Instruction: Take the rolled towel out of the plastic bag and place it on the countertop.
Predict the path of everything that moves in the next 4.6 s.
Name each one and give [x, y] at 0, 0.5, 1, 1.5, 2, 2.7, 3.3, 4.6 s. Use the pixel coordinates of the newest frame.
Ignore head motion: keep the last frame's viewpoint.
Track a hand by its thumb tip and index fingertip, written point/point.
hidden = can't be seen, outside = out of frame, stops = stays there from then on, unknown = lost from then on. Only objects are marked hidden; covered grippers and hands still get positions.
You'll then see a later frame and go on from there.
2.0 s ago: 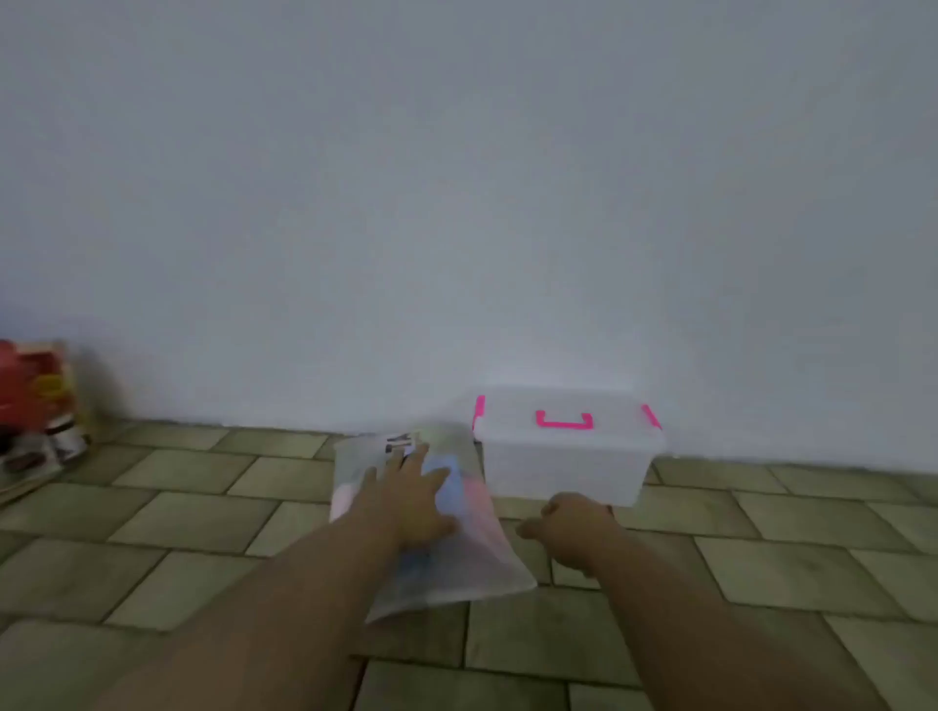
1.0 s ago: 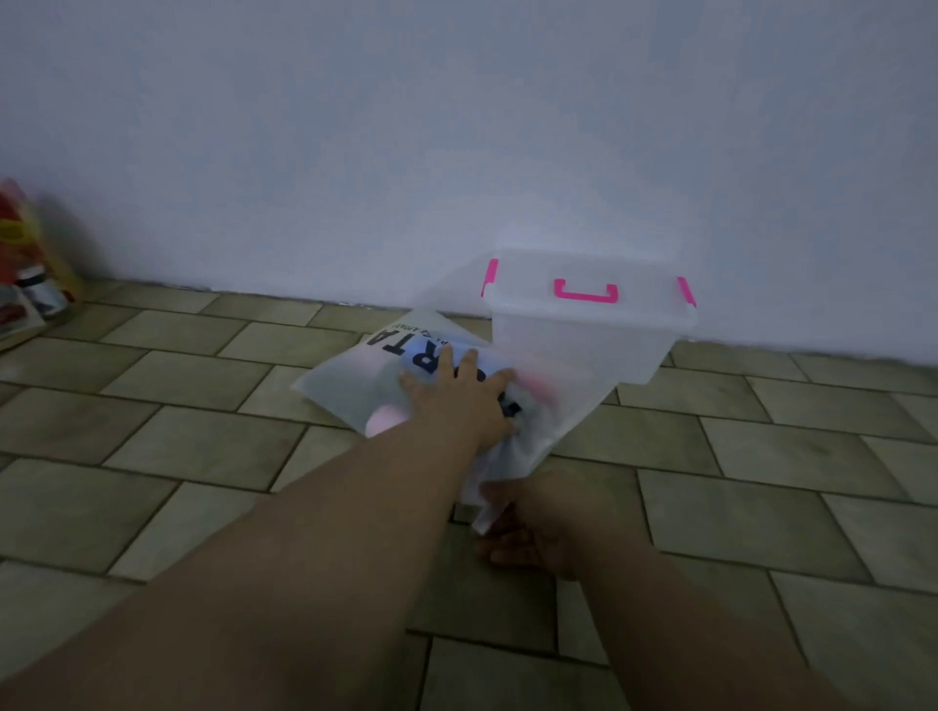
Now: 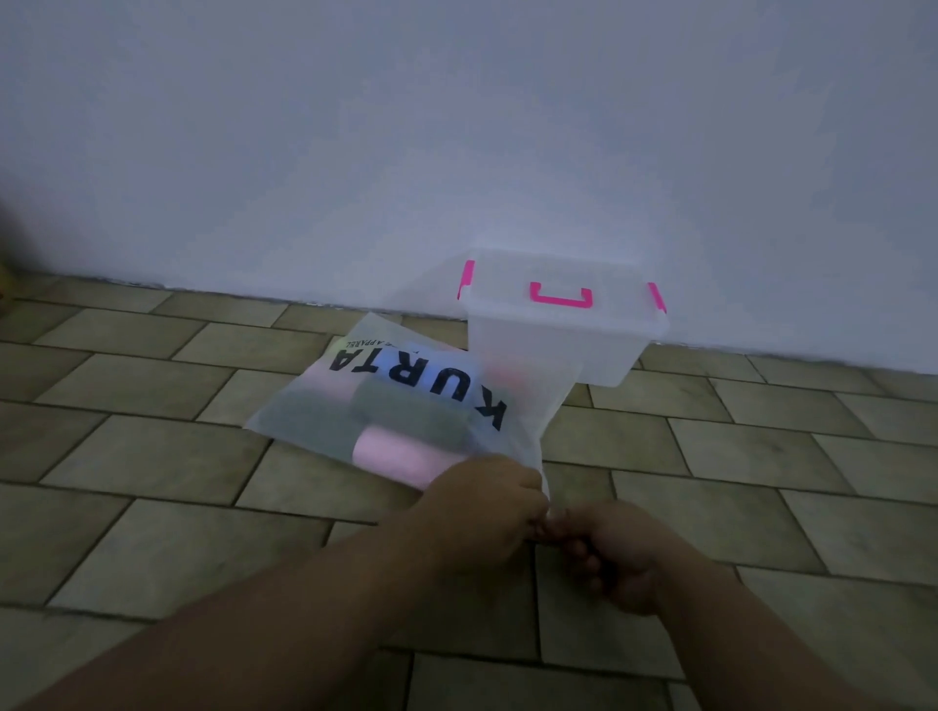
translucent KURTA plastic bag: [418, 410] [428, 418] [418, 407] [408, 418] [410, 423] [388, 431] [397, 426] [378, 430]
dark green rolled towel: hidden hidden hidden [495, 410] [495, 410] [494, 410] [608, 414] [523, 391]
blue rolled towel: hidden hidden hidden [484, 426] [484, 426] [484, 426] [484, 426] [556, 389]
left hand: [548, 511]/[542, 514] [513, 522]/[524, 517] [552, 451]/[573, 405] [475, 403]/[496, 393] [450, 388]/[456, 347] [472, 420]/[467, 362] [471, 410]/[461, 358] [458, 423]/[439, 364]
right hand: [543, 530]/[542, 542] [586, 373]/[588, 375] [614, 400]/[611, 410] [508, 506]/[515, 516] [516, 433]/[511, 422] [477, 419]/[476, 400] [612, 427]/[634, 428] [545, 426]/[565, 407]

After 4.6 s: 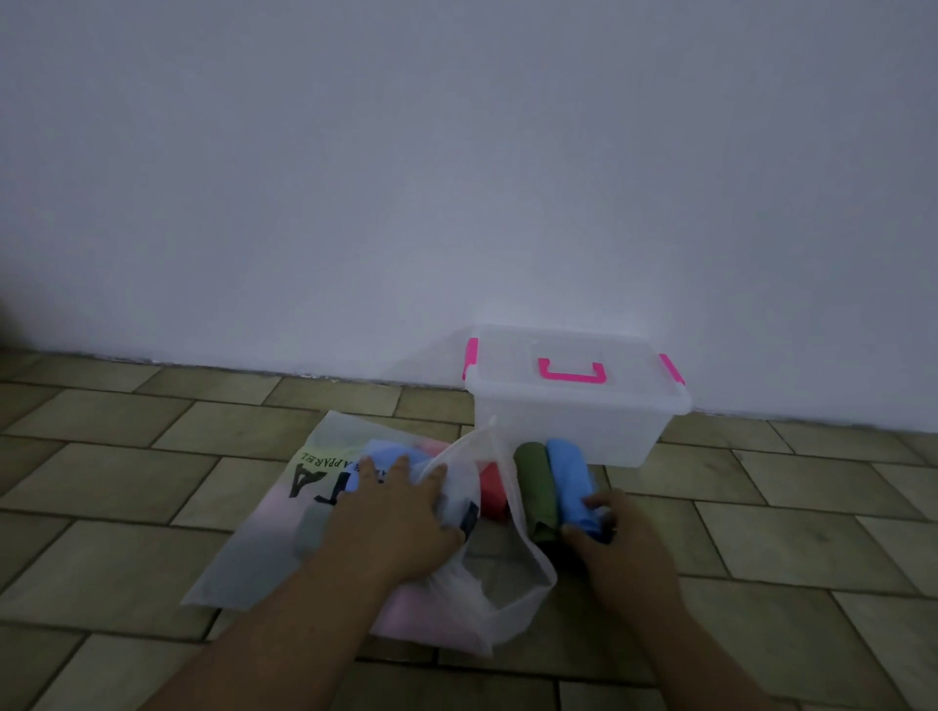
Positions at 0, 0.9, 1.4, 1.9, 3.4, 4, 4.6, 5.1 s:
translucent KURTA plastic bag: [374, 535] [368, 527] [372, 534] [371, 556] [387, 540] [410, 537] [406, 537] [436, 521]
red rolled towel: [492, 491] [507, 470] [615, 504] [607, 509] stops
pink rolled towel: [428, 619] [428, 619] [428, 619] [437, 681] [638, 496] [642, 503] stops
left hand: [464, 525]/[442, 451] [453, 512]/[436, 444] [456, 555]/[436, 463] [435, 634]/[435, 501] [460, 613]/[444, 488] [362, 455]/[336, 442] [307, 460]/[318, 447] [358, 341]/[393, 308]
right hand: [562, 524]/[582, 500] [518, 488]/[524, 468] [596, 513]/[623, 481] [462, 665]/[455, 577] [624, 529]/[649, 502] [533, 618]/[565, 547] [522, 616]/[550, 542] [549, 633]/[552, 561]

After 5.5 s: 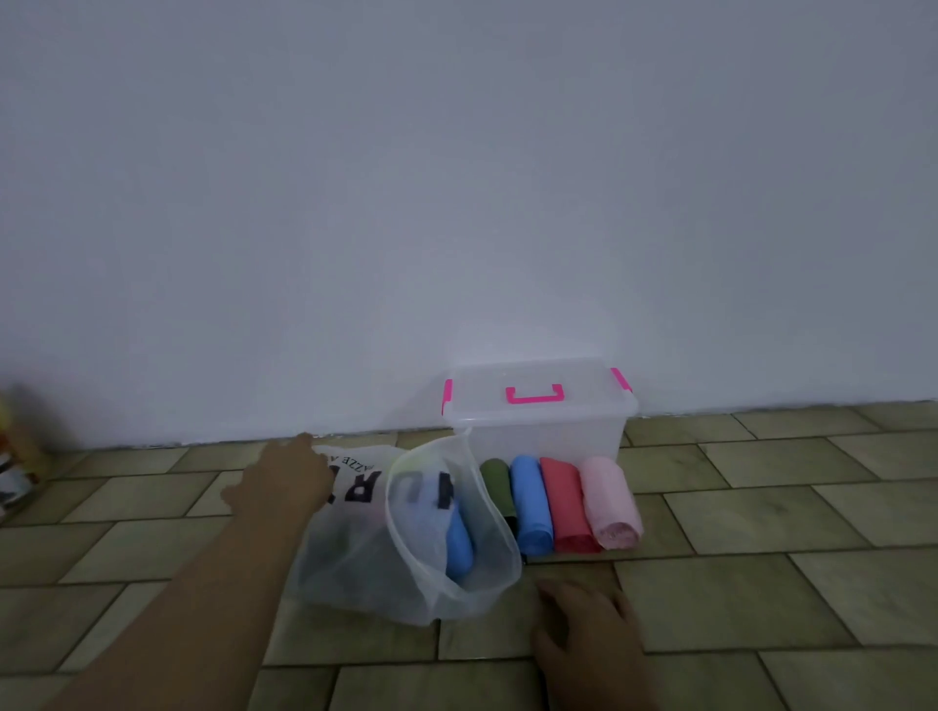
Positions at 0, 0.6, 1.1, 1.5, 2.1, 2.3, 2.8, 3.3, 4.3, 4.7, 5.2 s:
translucent KURTA plastic bag: [396, 535] [377, 539] [358, 544] [368, 540] [371, 543] [374, 541] [355, 555] [361, 555] [369, 555] [370, 563] [370, 568]
blue rolled towel with loose flap: [447, 540] [447, 540] [442, 526] [485, 511] [624, 483] [606, 479] stops
lime green rolled towel: hidden hidden hidden hidden [451, 519] [451, 519] [439, 530] [446, 537] [510, 459] [511, 477] [511, 477]
left hand: [315, 455]/[303, 435] [420, 489]/[407, 454] [413, 482]/[406, 457] [419, 474]/[413, 455] [424, 493]/[409, 458] [422, 482]/[415, 454] [400, 505]/[397, 469] [410, 495]/[403, 467] [415, 518]/[411, 479] [423, 539]/[409, 486] [430, 538]/[407, 486]
right hand: [529, 622]/[532, 566] [542, 611]/[542, 564] [447, 554]/[441, 500] [511, 510]/[504, 490] [626, 499]/[653, 485] [509, 493]/[507, 469] [446, 547]/[448, 512] [454, 558]/[462, 535] [511, 489]/[525, 468] [464, 617]/[459, 578] [454, 610]/[456, 541]

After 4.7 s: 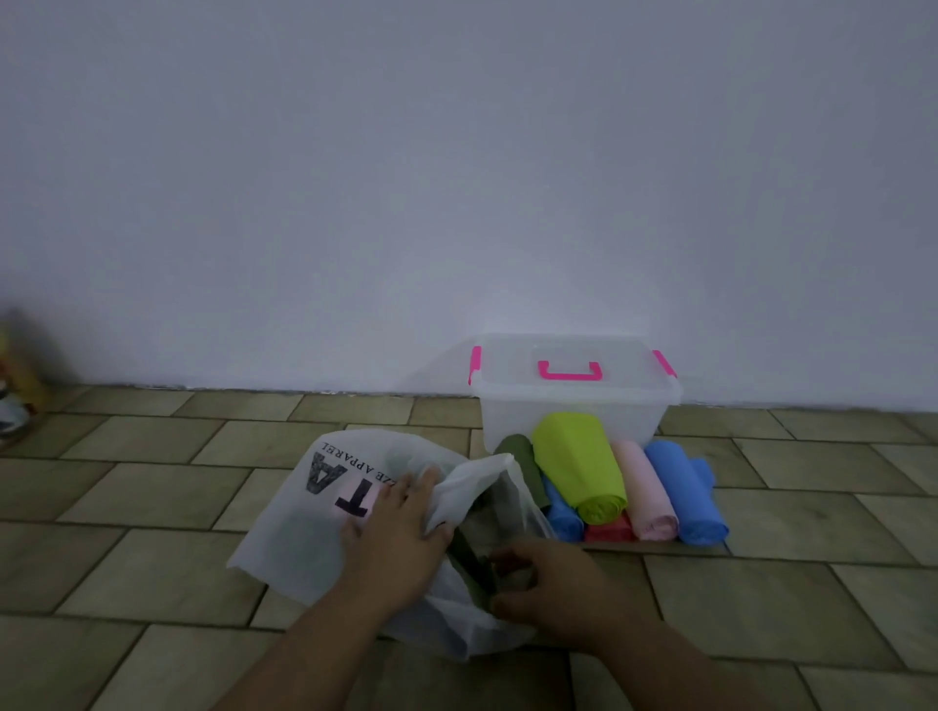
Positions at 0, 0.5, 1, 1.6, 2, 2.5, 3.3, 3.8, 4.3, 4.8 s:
translucent KURTA plastic bag: [388, 535] [387, 540] [395, 534] [397, 538] [404, 539] [412, 529] [379, 534] stops
dark green rolled towel: [472, 564] [483, 563] [598, 467] [620, 467] stops
pink rolled towel: [361, 503] [361, 503] [361, 503] [361, 503] [361, 503] [361, 503] [361, 503] [525, 599] [675, 445] [674, 484]
left hand: [447, 515]/[433, 457] [452, 515]/[430, 457] [446, 507]/[433, 455] [450, 516]/[432, 466] [339, 431]/[307, 422] [351, 413]/[352, 385] [476, 484]/[457, 416] [503, 545]/[473, 473] [494, 543]/[466, 470] [468, 543]/[442, 470]
right hand: [489, 603]/[482, 559] [478, 593]/[479, 519] [624, 479]/[622, 456] [615, 486]/[641, 459] [528, 595]/[555, 524] [509, 594]/[537, 527] [668, 569]/[694, 583] [539, 621]/[551, 550] [670, 468]/[684, 446] [593, 473]/[605, 448]

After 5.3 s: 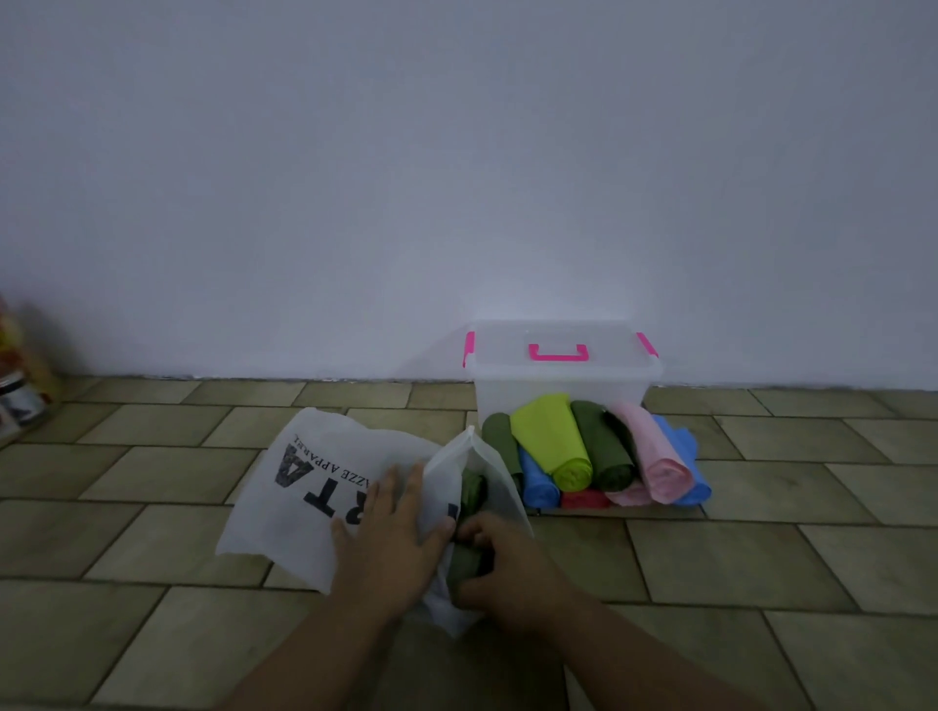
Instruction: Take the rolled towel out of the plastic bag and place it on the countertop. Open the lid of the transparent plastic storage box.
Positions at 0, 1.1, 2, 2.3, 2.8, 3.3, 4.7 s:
translucent KURTA plastic bag: [366, 513] [366, 521] [356, 502] [351, 511] [334, 477] [375, 443] [376, 444]
dark green rolled towel: [466, 569] [551, 539] stops
dark green rolled towel: [472, 493] [464, 507] [637, 553] [597, 547] [596, 546] [592, 545] [601, 561]
left hand: [446, 512]/[414, 454] [445, 497]/[425, 438] [425, 466]/[373, 440] [434, 637]/[392, 506] [425, 406]/[372, 442] [464, 356]/[444, 383] [474, 333]/[462, 360]
right hand: [458, 591]/[452, 542] [461, 513]/[462, 504] [636, 588]/[663, 556] [577, 601]/[590, 530] [597, 572]/[588, 524] [599, 567]/[584, 514] unknown

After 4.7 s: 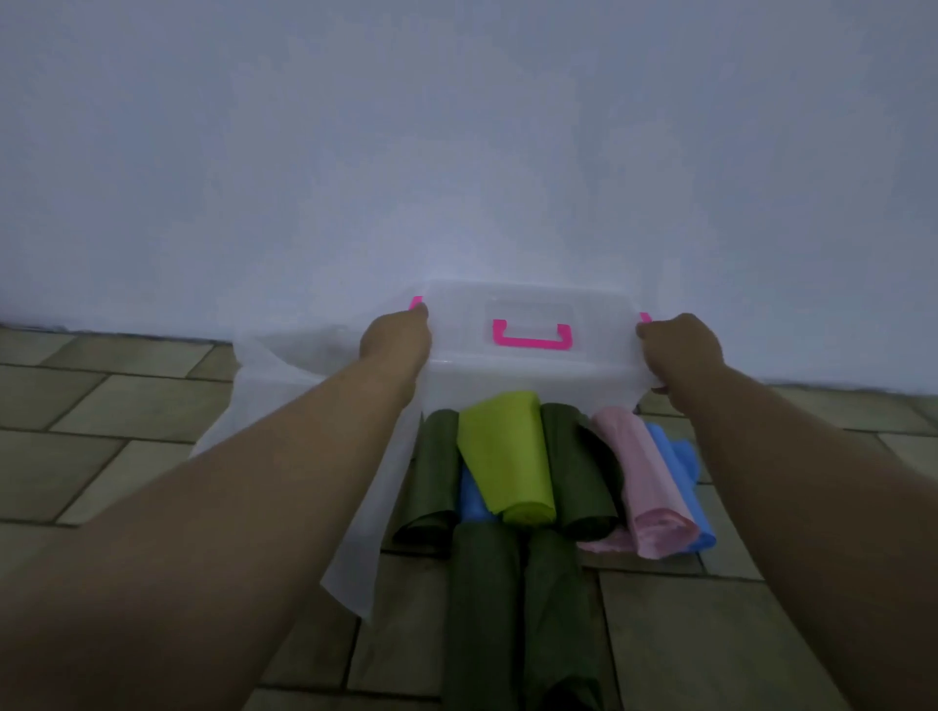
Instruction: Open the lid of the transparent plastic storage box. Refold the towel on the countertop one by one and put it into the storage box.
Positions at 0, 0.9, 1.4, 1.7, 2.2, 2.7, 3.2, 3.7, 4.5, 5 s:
clear box lid with pink handle: [532, 325] [527, 270] [736, 448] [741, 473] [754, 484] stops
dark green rolled towel: [482, 616] [482, 616] [482, 616] [482, 616] [482, 616] [482, 616] [440, 654] outside outside outside
dark green rolled towel: [560, 623] [560, 623] [560, 623] [560, 623] [560, 623] [561, 611] [565, 696] [565, 696] [571, 691] [626, 705]
left hand: [421, 300]/[407, 333] [434, 315]/[392, 299] [458, 357]/[408, 311] [461, 357]/[412, 307] [393, 572]/[374, 476] [413, 573]/[388, 463] [397, 617]/[388, 573] outside/[438, 684] outside/[467, 678] [432, 639]/[452, 582]

